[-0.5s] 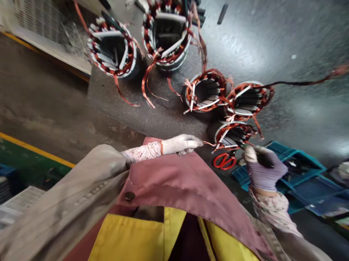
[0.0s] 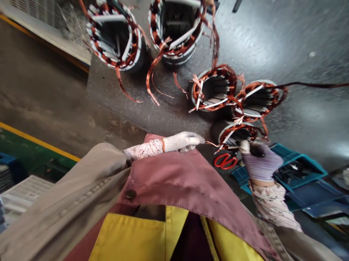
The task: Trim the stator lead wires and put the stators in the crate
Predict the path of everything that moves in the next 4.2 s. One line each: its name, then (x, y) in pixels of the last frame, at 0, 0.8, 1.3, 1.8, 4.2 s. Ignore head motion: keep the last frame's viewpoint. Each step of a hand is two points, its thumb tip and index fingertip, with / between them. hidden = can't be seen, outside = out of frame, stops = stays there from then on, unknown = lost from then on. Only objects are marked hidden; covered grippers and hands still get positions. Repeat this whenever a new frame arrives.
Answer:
left hand: (200, 141)/(205, 142) (199, 137)/(203, 139) (198, 135)/(203, 136) (200, 134)/(204, 135) (266, 176)/(264, 163)

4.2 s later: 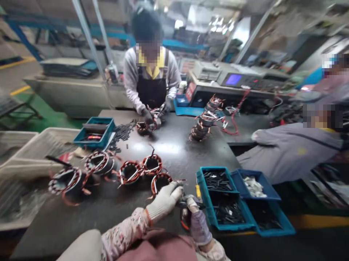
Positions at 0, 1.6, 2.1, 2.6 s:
right hand: (187, 199)/(186, 203) outside/(235, 256) outside outside

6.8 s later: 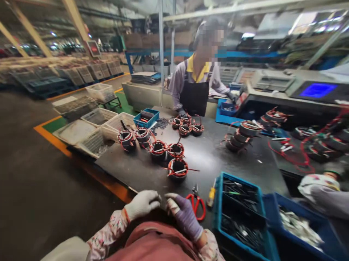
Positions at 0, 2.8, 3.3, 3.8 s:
small copper-wound stator: (178, 170) hidden (181, 168) (179, 143)
left hand: (152, 195)/(155, 195) (168, 162)/(173, 155) (153, 163)/(156, 157) (158, 166)/(161, 160)

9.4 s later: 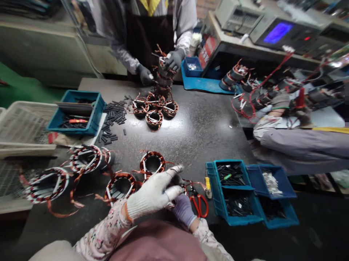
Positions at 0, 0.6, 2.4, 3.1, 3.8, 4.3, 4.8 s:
small copper-wound stator: hidden (166, 193) (157, 195) (159, 204) stops
small copper-wound stator: (153, 165) (153, 165) (153, 165) (160, 163) hidden hidden (164, 160)
small copper-wound stator: (121, 188) (121, 188) (121, 193) (132, 186) (129, 190) (126, 190) (135, 200)
left hand: (177, 189)/(180, 167) (152, 204)/(153, 185) (118, 213)/(117, 197) (139, 193)/(143, 180) (142, 199)/(136, 187) (139, 198)/(135, 188) (115, 198)/(123, 197)

